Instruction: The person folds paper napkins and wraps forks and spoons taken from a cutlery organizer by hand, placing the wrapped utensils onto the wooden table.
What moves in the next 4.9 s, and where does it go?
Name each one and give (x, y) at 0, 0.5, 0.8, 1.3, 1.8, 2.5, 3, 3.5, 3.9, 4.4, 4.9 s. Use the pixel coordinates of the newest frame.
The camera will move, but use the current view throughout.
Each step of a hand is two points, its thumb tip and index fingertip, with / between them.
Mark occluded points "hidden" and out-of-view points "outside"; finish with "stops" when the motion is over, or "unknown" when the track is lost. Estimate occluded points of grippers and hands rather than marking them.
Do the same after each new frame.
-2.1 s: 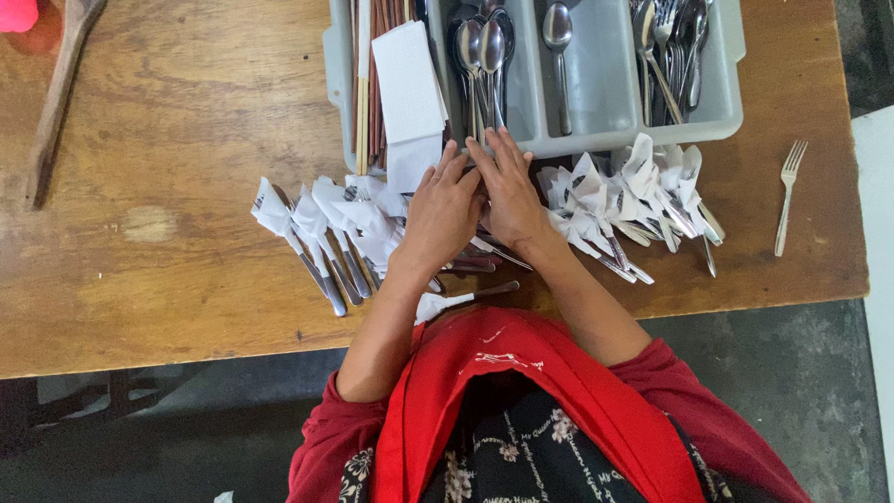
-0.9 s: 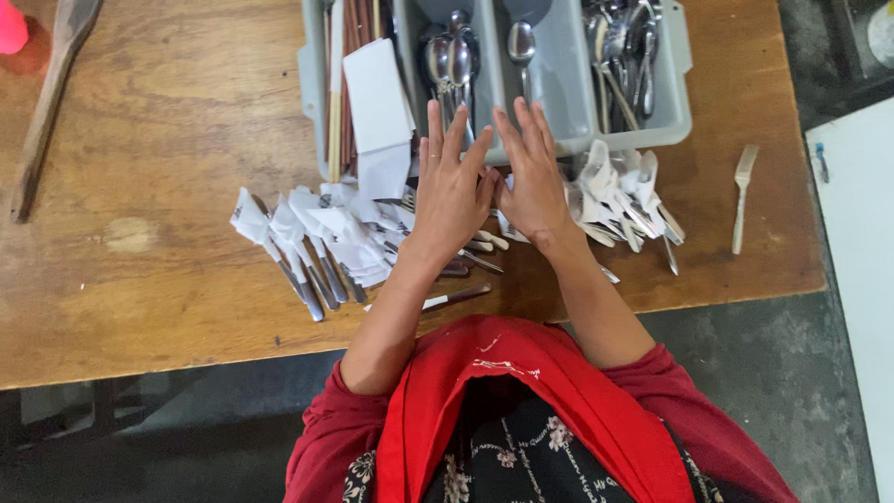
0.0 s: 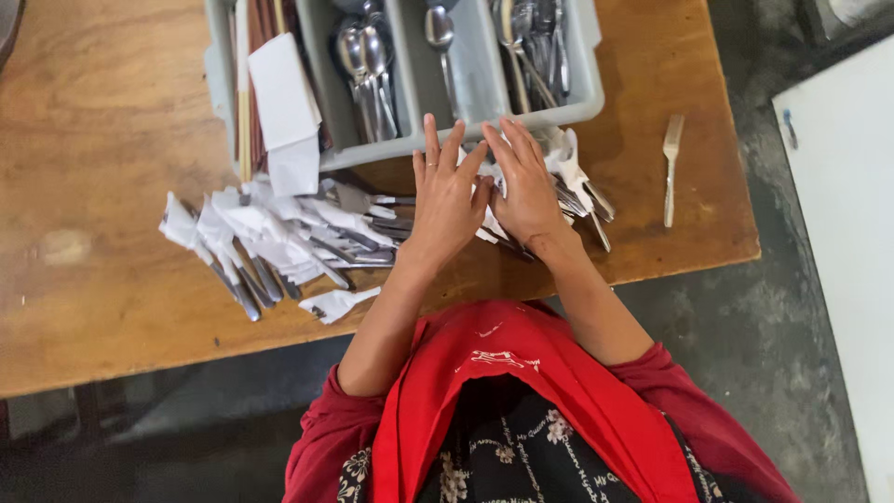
white paper napkin: (284, 91) (284, 91) (292, 64) (190, 43) (385, 121) (350, 159) (436, 173) (423, 195) (396, 198) (339, 196) (395, 214)
left hand: (482, 180)/(483, 141) (364, 126)/(355, 99) (360, 134)/(363, 122) (369, 114)/(364, 107) (424, 153)/(399, 150) (404, 138)/(386, 131) (520, 206)/(486, 165) (480, 191)/(473, 182) (431, 122)/(428, 128) (405, 87)/(400, 96) (433, 169)/(434, 141)
right hand: (492, 184)/(486, 126) (436, 168)/(435, 115) (432, 167)/(432, 118) (453, 131)/(431, 114) (526, 102)/(503, 97) (504, 133)/(496, 133) (502, 127)/(517, 99) (528, 121)/(526, 123) (546, 102)/(538, 87) (460, 186)/(461, 163) (497, 153)/(498, 137)

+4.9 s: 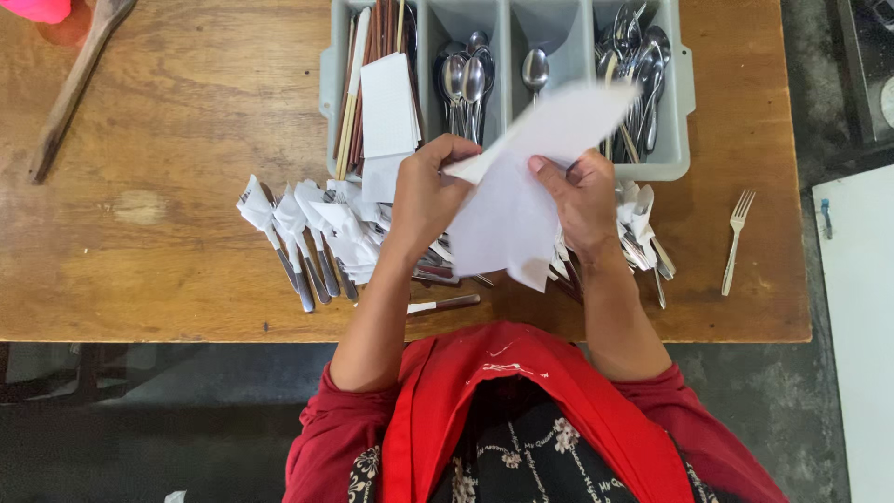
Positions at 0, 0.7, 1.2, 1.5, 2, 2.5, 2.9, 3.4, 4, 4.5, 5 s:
white paper napkin: (524, 182) (510, 229) (510, 211) (515, 186) (488, 184) (522, 142) (525, 128) (521, 123) (501, 116) (511, 104) (535, 103)
metal spoon: (608, 73) (608, 73) (608, 73) (608, 73) (608, 73) (608, 73) (608, 73) (608, 73) (631, 106) (608, 96) (544, 120)
left hand: (475, 173)/(477, 147) (441, 189)/(465, 161) (446, 167)/(464, 146) (452, 143)/(448, 87) (467, 150)/(449, 86) (436, 113)/(426, 95) (500, 163)/(510, 146) (497, 174)/(516, 147) (482, 156)/(488, 132) (495, 150)/(493, 119) (505, 154)/(509, 120)
right hand: (534, 161)/(535, 146) (537, 188)/(534, 164) (558, 168)/(557, 142) (582, 143)/(574, 126) (602, 131)/(570, 113) (582, 123)/(581, 114) (535, 210)/(512, 200) (537, 162)/(540, 155) (625, 139)/(631, 142) (595, 149)/(597, 147) (542, 163)/(550, 157)

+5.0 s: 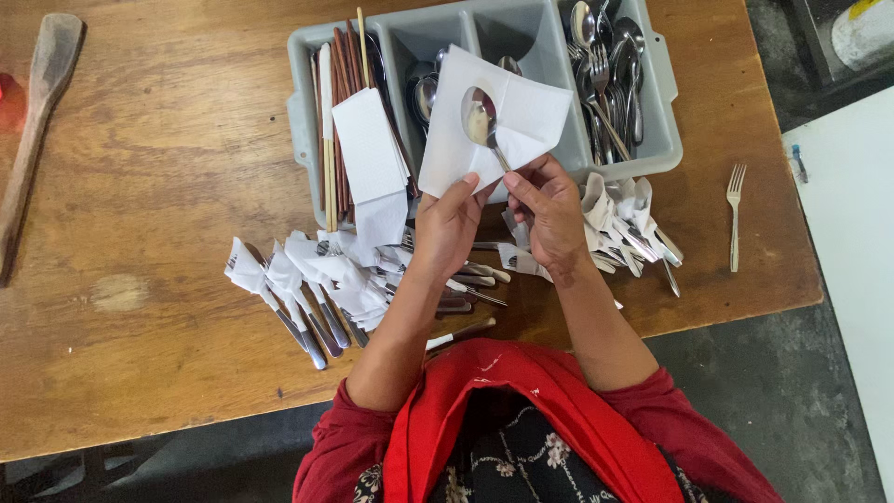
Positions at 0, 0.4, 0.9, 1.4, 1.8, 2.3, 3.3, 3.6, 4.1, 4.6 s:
white paper napkin: (492, 120) (487, 130) (466, 146) (449, 147) (439, 136) (346, 135) (404, 143) (407, 143) (426, 138) (392, 143)
metal spoon: (497, 151) (490, 158) (485, 192) (476, 190) (473, 178) (393, 171) (440, 191) (445, 189) (463, 186) (437, 189)
metal fork: (601, 92) (601, 92) (601, 92) (604, 99) (542, 117) (482, 138) hidden hidden hidden (446, 158)
metal fork: hidden hidden hidden hidden hidden hidden (631, 93) (644, 62) (530, 121) (453, 97)
left hand: (469, 175)/(469, 139) (445, 173)/(459, 153) (451, 151)/(457, 145) (434, 157)/(439, 149) (427, 148)/(433, 141) (336, 149)/(341, 138) (392, 155)/(402, 150) (397, 155)/(408, 147) (414, 147)/(424, 141) (380, 154)/(383, 140)
right hand: (508, 177)/(515, 169) (509, 183)/(513, 173) (501, 201)/(500, 189) (600, 94)/(612, 91) (550, 124)/(544, 112) (482, 137)/(484, 104) (625, 119)/(631, 119) (635, 82)/(637, 85) (532, 140)/(526, 131) (541, 110)/(539, 97)

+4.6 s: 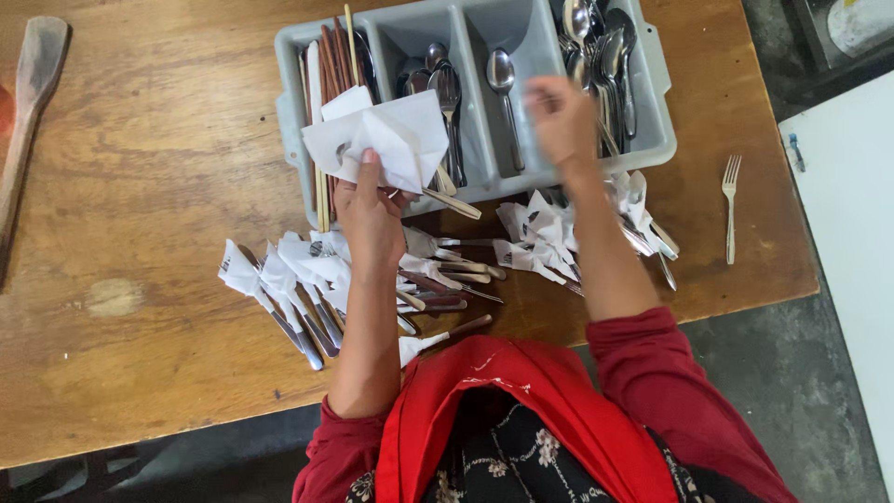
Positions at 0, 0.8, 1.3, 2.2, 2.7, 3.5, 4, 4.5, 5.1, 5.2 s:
white paper napkin: (380, 142) (408, 141) (460, 132) (448, 132) (443, 132) (432, 136) (448, 134) (449, 124) (499, 159) (585, 149)
metal spoon: (426, 191) (446, 188) hidden hidden hidden hidden hidden hidden hidden hidden
metal fork: hidden (635, 56) (474, 177) (450, 172) (477, 181) hidden hidden hidden hidden hidden
left hand: (369, 155)/(371, 140) (394, 151)/(405, 145) (437, 148)/(456, 138) (436, 157)/(441, 150) (440, 148)/(437, 126) (460, 178)/(479, 171) (473, 178)/(483, 182) (470, 180)/(480, 191) (499, 219)/(511, 201) (476, 206)/(478, 178)
right hand: (533, 103)/(531, 89) (631, 65)/(637, 64) (493, 185)/(478, 168) (487, 204)/(463, 171) (491, 195)/(487, 175) (485, 201)/(475, 187) (485, 207)/(474, 206) (483, 215)/(467, 224) (539, 230)/(524, 227) (598, 218)/(582, 218)

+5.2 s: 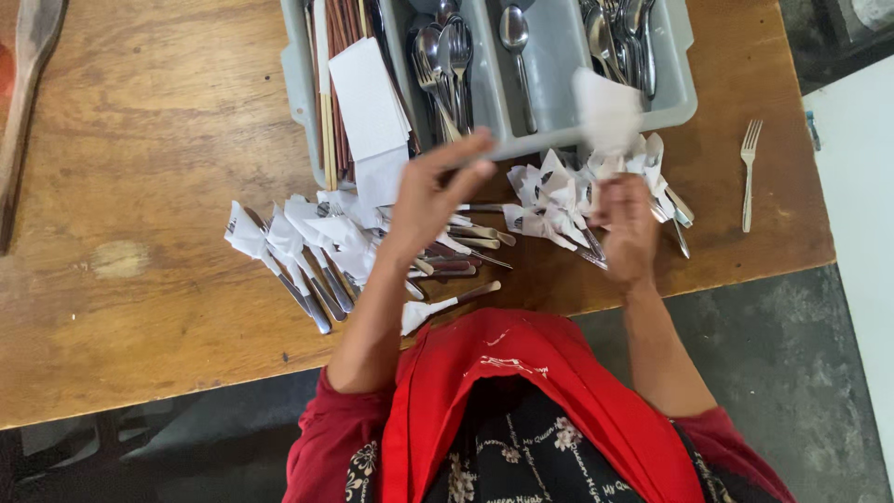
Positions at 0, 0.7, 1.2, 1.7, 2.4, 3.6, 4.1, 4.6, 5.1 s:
white paper napkin: (608, 115) (610, 164) hidden hidden hidden hidden hidden hidden hidden
white paper napkin: (369, 98) (387, 74) (475, 137) (513, 160) (518, 140) (514, 122) (511, 116) (504, 205) (519, 167)
left hand: (490, 171)/(494, 141) (364, 112)/(365, 103) (402, 108)/(407, 97) (497, 170)/(491, 133) (441, 132)/(434, 127) (463, 110)/(463, 124) (468, 139)/(470, 130) (456, 157)/(469, 147) (415, 123)/(428, 103)
right hand: (618, 189)/(600, 189) (631, 170)/(635, 161) (529, 147)/(526, 138) (530, 150)/(534, 151) (532, 162)/(566, 169) (551, 126)/(558, 113) (534, 159)/(548, 111) (566, 135)/(551, 121) (572, 128)/(572, 114)

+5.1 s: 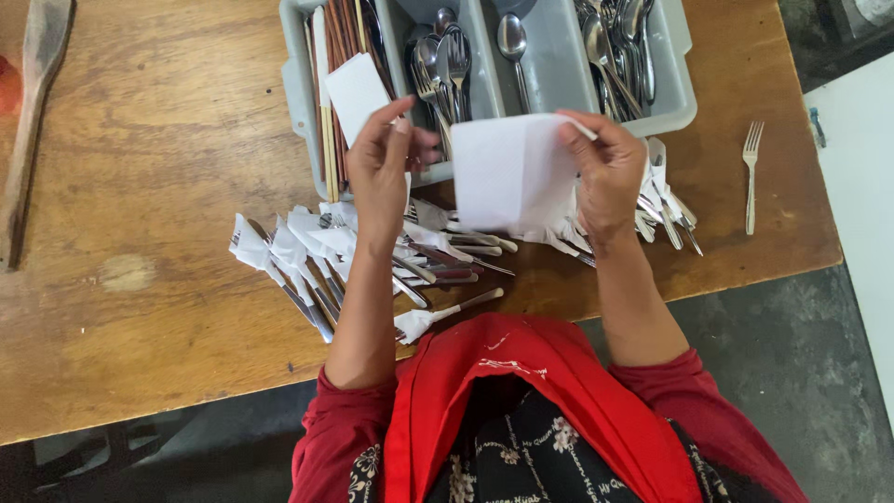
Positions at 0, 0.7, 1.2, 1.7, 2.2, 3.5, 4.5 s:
white paper napkin: (514, 172) (492, 127) (485, 128) (469, 124) (469, 111) (502, 122) (460, 127)
metal spoon: hidden hidden hidden (610, 78) (594, 93) (495, 164) (472, 178)
left hand: (410, 133)/(423, 112) (463, 186)/(474, 156) (481, 193)/(483, 156) (457, 171)/(464, 148) (461, 162)/(464, 137) (483, 174)/(489, 158) (442, 141)/(453, 138)
right hand: (565, 133)/(564, 119) (513, 198)/(503, 198) (497, 163)/(502, 146) (599, 96)/(613, 91) (572, 113)/(569, 107) (512, 186)/(517, 171) (617, 9)/(638, 8)

